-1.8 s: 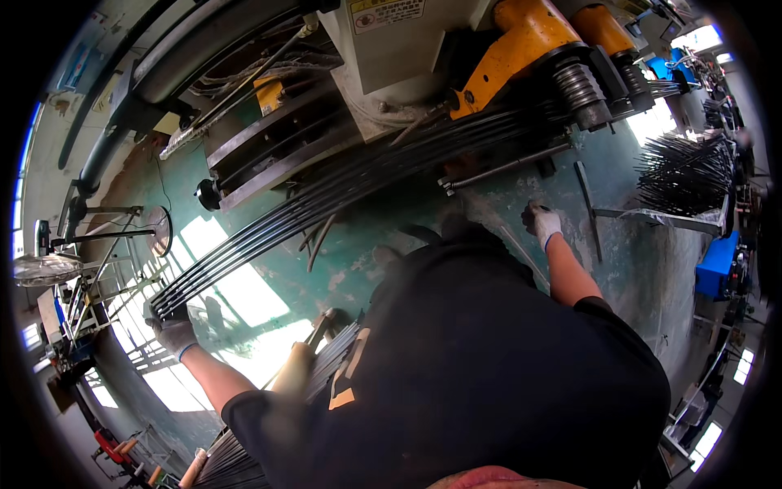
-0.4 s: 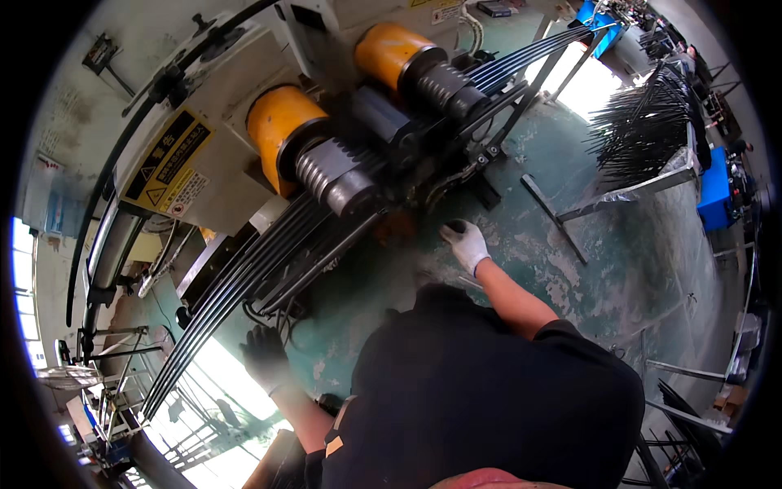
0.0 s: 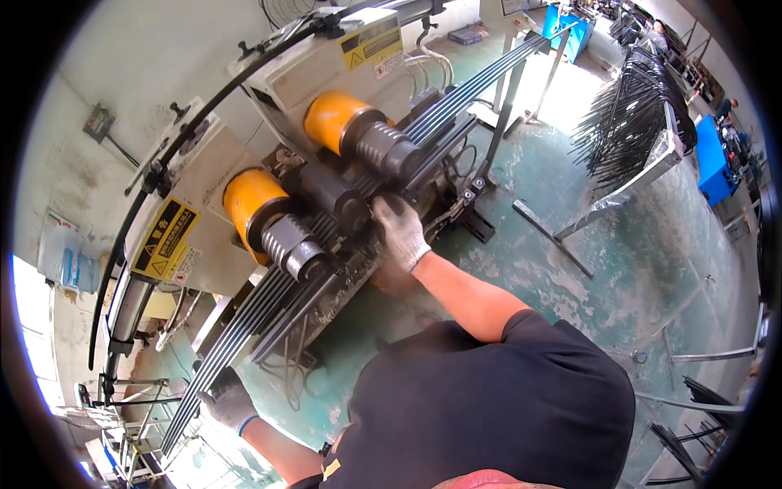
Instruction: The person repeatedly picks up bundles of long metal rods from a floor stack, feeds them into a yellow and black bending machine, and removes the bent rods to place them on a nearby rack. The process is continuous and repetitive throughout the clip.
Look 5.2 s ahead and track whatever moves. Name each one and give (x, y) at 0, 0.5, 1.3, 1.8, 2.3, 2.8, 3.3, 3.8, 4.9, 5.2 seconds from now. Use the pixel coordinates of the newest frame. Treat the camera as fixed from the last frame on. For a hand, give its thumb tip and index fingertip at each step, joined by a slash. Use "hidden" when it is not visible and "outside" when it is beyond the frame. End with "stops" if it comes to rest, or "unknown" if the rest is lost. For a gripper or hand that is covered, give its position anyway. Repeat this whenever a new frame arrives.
bundle of black metal rods: (364, 189) (332, 225) (351, 212) (385, 191) (388, 189) (387, 188) (378, 193) (376, 197) (381, 213) (395, 282)
left hand: (196, 390)/(204, 368) (123, 376)/(131, 364) (134, 140)/(124, 125) (158, 119)/(139, 126) (171, 127)/(156, 127) (175, 121)/(148, 124) (140, 142)/(125, 139) (140, 152)/(127, 157) (123, 255)/(122, 247) outside
right hand: (376, 202)/(376, 196) (364, 181)/(363, 179) (355, 178)/(360, 170) (379, 188)/(371, 160) (373, 178)/(366, 164) (374, 189)/(369, 166) (369, 190)/(365, 187) (367, 197)/(364, 194) (392, 194)/(387, 181) (392, 244)/(375, 229)

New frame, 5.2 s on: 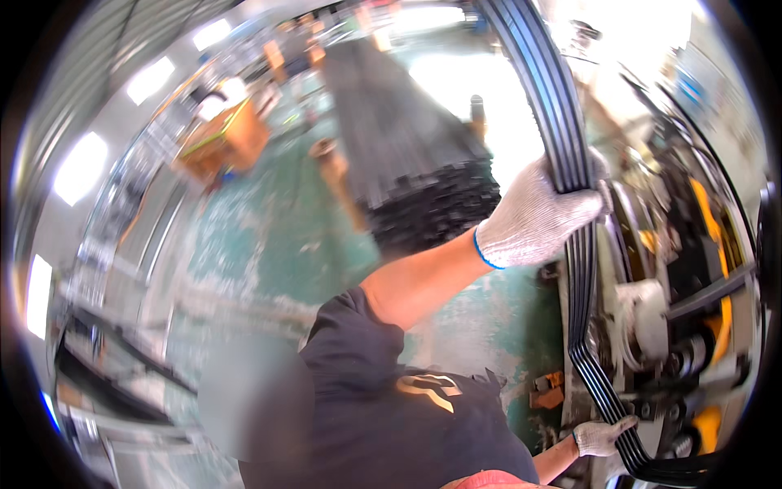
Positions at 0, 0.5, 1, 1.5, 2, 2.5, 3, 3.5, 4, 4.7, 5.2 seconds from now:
bundle of black metal rods: (610, 406) (440, 324) (171, 269) (90, 373) hidden hidden hidden hidden hidden hidden hidden
bundle of black metal rods: hidden hidden hidden hidden hidden hidden (372, 143) (384, 175) (430, 247) (599, 330) (645, 361)
left hand: (599, 205)/(600, 177) (235, 327)/(224, 315) (135, 359)/(133, 355) (113, 399)/(115, 384) (223, 296)/(228, 295) (294, 231)/(297, 230) (324, 200)/(327, 202) (372, 150)/(386, 159) (411, 165)/(413, 167) (574, 147)/(585, 152) (615, 185)/(618, 196)
right hand: (620, 420)/(637, 414) (515, 255)/(518, 251) (150, 196)/(169, 180) (114, 353)/(113, 345) (357, 176)/(378, 169) (374, 170)/(385, 170) (376, 159)/(382, 169) (408, 302)/(427, 306) (479, 404)/(483, 407) (589, 455)/(591, 449) (639, 443)/(641, 447)

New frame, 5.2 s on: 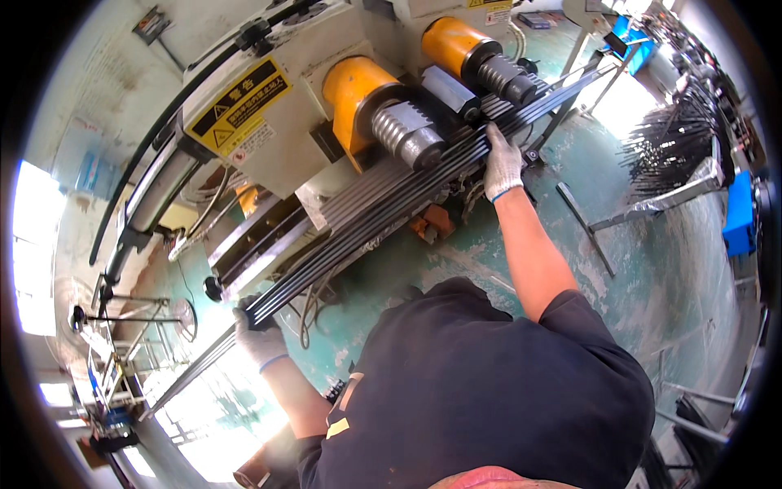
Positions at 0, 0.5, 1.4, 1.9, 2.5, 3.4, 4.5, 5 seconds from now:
bundle of black metal rods: (422, 183) (391, 176) (393, 184) (371, 201) (330, 232) (313, 248) (390, 197) (429, 194)
left hand: (233, 306)/(244, 296) (249, 259)/(263, 245) (244, 276)/(250, 264) (268, 261)/(281, 241) (176, 362)/(180, 347) (167, 363)/(170, 356) (163, 368)/(167, 354) (206, 376)/(216, 364)
right hand: (498, 131)/(496, 121) (476, 122)/(471, 119) (487, 152)/(486, 137) (494, 162)/(498, 150) (477, 228)/(475, 233) (471, 245)/(473, 257) (442, 257)/(446, 265) (472, 255)/(476, 265)

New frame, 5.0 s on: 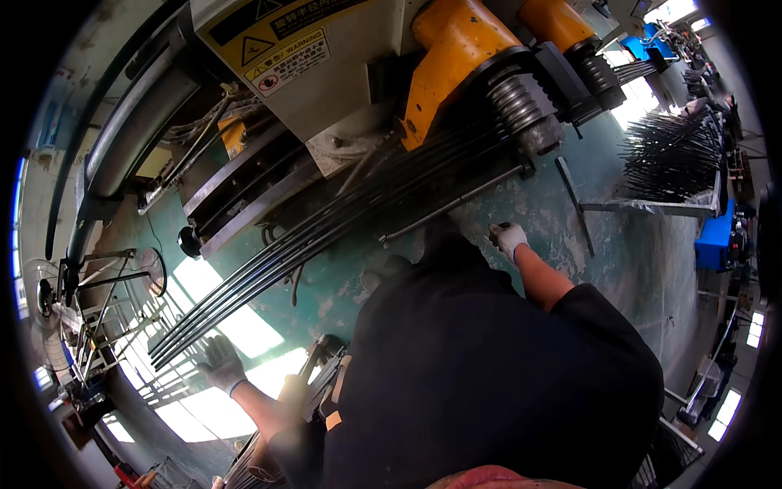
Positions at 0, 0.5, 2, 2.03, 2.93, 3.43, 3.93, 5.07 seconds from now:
bundle of black metal rods: (452, 153) (452, 153) (487, 111) (491, 115) (512, 116) (509, 109) (513, 99) (525, 118)
left hand: (198, 362)/(205, 345) (354, 263)/(346, 261) (201, 255)/(204, 210) (189, 249)/(190, 204) unknown
right hand: (491, 225)/(492, 235) (492, 176)/(496, 179) (561, 114)/(550, 106) (562, 108)/(548, 101) (554, 82)/(547, 71) (553, 84)/(548, 70) (552, 79)/(551, 65) (529, 96)/(529, 84)

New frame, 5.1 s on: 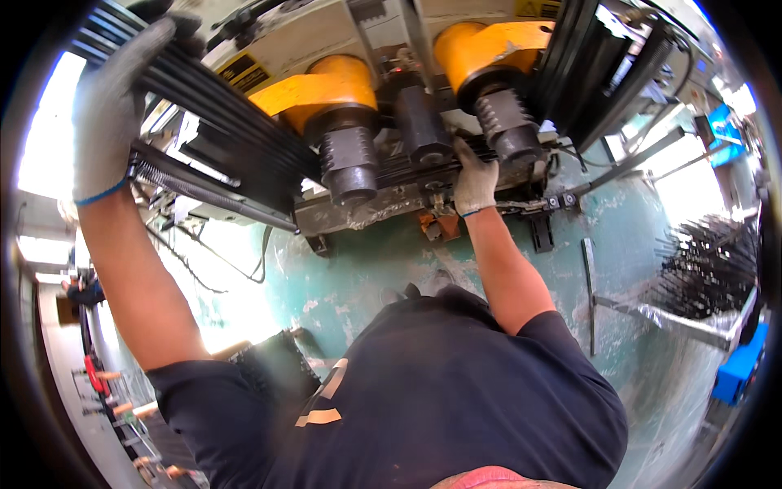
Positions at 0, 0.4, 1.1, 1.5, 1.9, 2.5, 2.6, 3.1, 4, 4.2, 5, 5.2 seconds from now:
bundle of black metal rods: (430, 169) (429, 164) (416, 176) (425, 317) (379, 457) outside outside hidden hidden hidden hidden hidden
bundle of black metal rods: hidden hidden hidden hidden hidden hidden hidden hidden hidden hidden (232, 464) (250, 451)
left hand: (160, 30)/(186, 25) (186, 13)/outside (176, 36)/(176, 28) (199, 441)/(186, 431) outside outside outside unknown
right hand: (455, 147)/(462, 134) (462, 155)/(464, 133) (463, 159)/(458, 130) (489, 224)/(484, 200) (329, 349)/(319, 338) outside outside unknown

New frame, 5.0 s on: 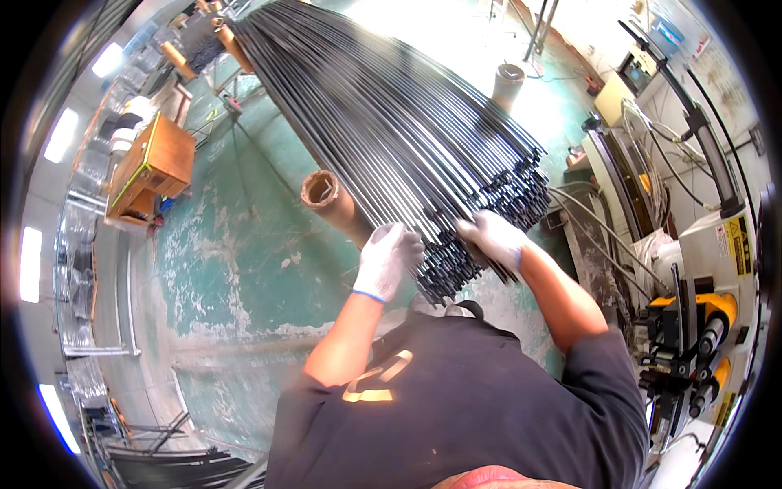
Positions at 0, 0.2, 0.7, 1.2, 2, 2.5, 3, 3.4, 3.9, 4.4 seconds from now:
bundle of black metal rods: (397, 153) (424, 186) (515, 271) (646, 331) (682, 342) (682, 318) (683, 314) (674, 319) (681, 298) (657, 267)
left hand: (398, 226)/(403, 229) (409, 180)/(423, 188) (494, 195)/(498, 201) (666, 236)/(666, 230) (659, 177)/(661, 188) (678, 212)/(679, 224) (674, 215)/(675, 226) (661, 192)/(665, 201) (672, 214)/(675, 226) (587, 71)/(594, 82)
right hand: (462, 228)/(477, 252) (538, 345)/(550, 340) (583, 401)/(588, 400) (631, 413)/(634, 407) (675, 389)/(681, 392) (679, 380)/(678, 377) (681, 386)/(679, 380) (653, 399)/(654, 398) (646, 389)/(640, 386) (605, 373)/(599, 371)

